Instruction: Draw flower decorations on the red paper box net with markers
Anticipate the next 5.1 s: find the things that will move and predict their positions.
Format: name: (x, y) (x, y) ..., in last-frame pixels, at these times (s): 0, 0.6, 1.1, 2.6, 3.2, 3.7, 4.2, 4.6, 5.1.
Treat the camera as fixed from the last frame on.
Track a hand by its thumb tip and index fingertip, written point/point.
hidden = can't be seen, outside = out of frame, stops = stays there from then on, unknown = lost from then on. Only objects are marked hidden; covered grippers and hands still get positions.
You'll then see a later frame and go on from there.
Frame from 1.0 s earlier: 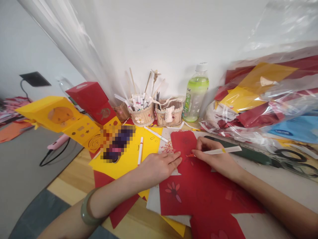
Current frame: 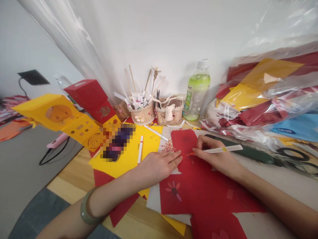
white marker with yellow band and orange-red tip: (218, 150) (217, 150) (218, 150) (218, 150) (225, 142) (235, 156) (243, 152) (272, 152) (216, 132)
left hand: (171, 165)/(181, 158) (171, 165)/(180, 158) (171, 165)/(180, 158) (172, 165)/(180, 158) (171, 165)/(180, 158) (170, 163)/(180, 158) (163, 147)/(170, 138) (152, 160)/(156, 159) (172, 146)/(178, 144)
right hand: (194, 149)/(204, 153) (194, 149)/(203, 152) (193, 149)/(202, 152) (193, 148)/(203, 152) (204, 138)/(213, 143) (206, 152)/(220, 158) (215, 143)/(224, 150) (231, 142)/(236, 146) (194, 129)/(200, 134)

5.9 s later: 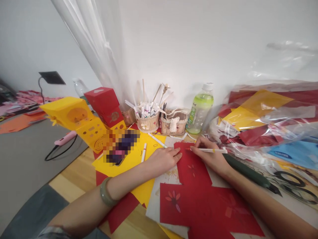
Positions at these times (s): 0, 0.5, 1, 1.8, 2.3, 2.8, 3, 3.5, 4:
white marker with yellow band and orange-red tip: (209, 150) (208, 150) (209, 151) (209, 150) (209, 150) (210, 150) (212, 150) (215, 152) (229, 144)
left hand: (174, 159)/(179, 155) (174, 159)/(180, 154) (174, 159)/(179, 154) (174, 160)/(180, 154) (174, 159)/(180, 154) (174, 160)/(179, 154) (174, 159)/(180, 155) (174, 160)/(180, 155) (172, 151)/(178, 143)
right hand: (192, 146)/(198, 151) (191, 146)/(198, 151) (191, 146)/(198, 151) (192, 145)/(198, 150) (192, 146)/(198, 150) (192, 146)/(199, 150) (194, 145)/(201, 150) (198, 148)/(205, 152) (207, 136)/(214, 142)

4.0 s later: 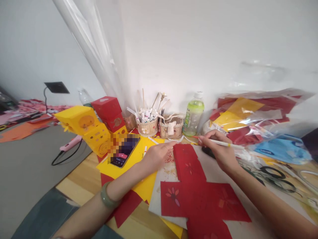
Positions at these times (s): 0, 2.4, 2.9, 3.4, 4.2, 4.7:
white marker with yellow band and orange-red tip: (219, 143) hidden hidden (192, 221) (142, 164) (155, 162)

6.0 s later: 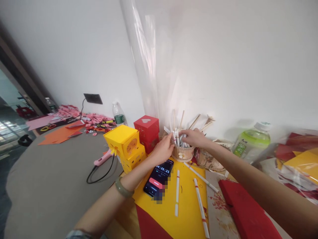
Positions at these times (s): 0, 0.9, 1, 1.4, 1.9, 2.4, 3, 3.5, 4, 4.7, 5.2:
white marker with green band and pink tip: hidden hidden hidden hidden hidden (181, 143) outside hidden (281, 201) (280, 210) (281, 211)
left hand: (172, 145)/(174, 132) (170, 137)/(175, 132) (170, 137)/(176, 133) (175, 141)/(173, 135) (169, 140)/(175, 131) (176, 135)/(179, 126) (267, 228)/(236, 205) outside (246, 226)/(239, 215) (242, 227)/(236, 214) (240, 226)/(236, 213)
right hand: (184, 139)/(179, 136) (177, 135)/(179, 138) (177, 135)/(179, 139) (182, 139)/(181, 140) (179, 135)/(183, 136) (189, 127)/(192, 134) outside/(242, 195) outside (255, 194)/(261, 199) (250, 197)/(263, 208) (250, 198)/(262, 207)

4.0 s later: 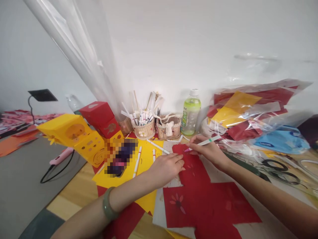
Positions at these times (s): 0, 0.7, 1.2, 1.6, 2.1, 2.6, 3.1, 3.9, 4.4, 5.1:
white marker with green band and pink tip: (203, 143) (205, 151) (206, 151) (206, 151) (206, 151) (206, 151) (206, 151) (207, 151) (206, 151) (209, 147)
right hand: (187, 144)/(193, 147) (189, 149)/(197, 153) (190, 149)/(196, 153) (189, 149)/(196, 153) (190, 149)/(197, 153) (190, 149)/(197, 153) (190, 149)/(197, 153) (190, 148)/(197, 153) (190, 149)/(197, 153) (192, 143)/(198, 147)

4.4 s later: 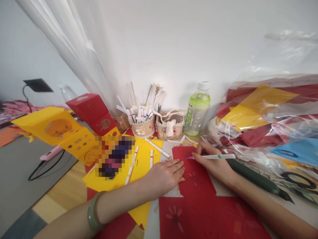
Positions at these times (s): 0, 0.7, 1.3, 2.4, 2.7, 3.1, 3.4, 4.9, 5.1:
white marker with green band and pink tip: (213, 157) (216, 153) (216, 151) (224, 238) outside outside outside outside outside
left hand: (185, 178)/(183, 169) (184, 178)/(183, 169) (183, 177)/(182, 169) outside outside outside outside/(163, 238) stops
right hand: (193, 153)/(201, 159) (195, 146)/(203, 152) (196, 144)/(203, 154) (187, 223)/(200, 232) (183, 225)/(195, 238) (177, 229)/outside (178, 230)/outside (178, 229)/outside (178, 229)/outside

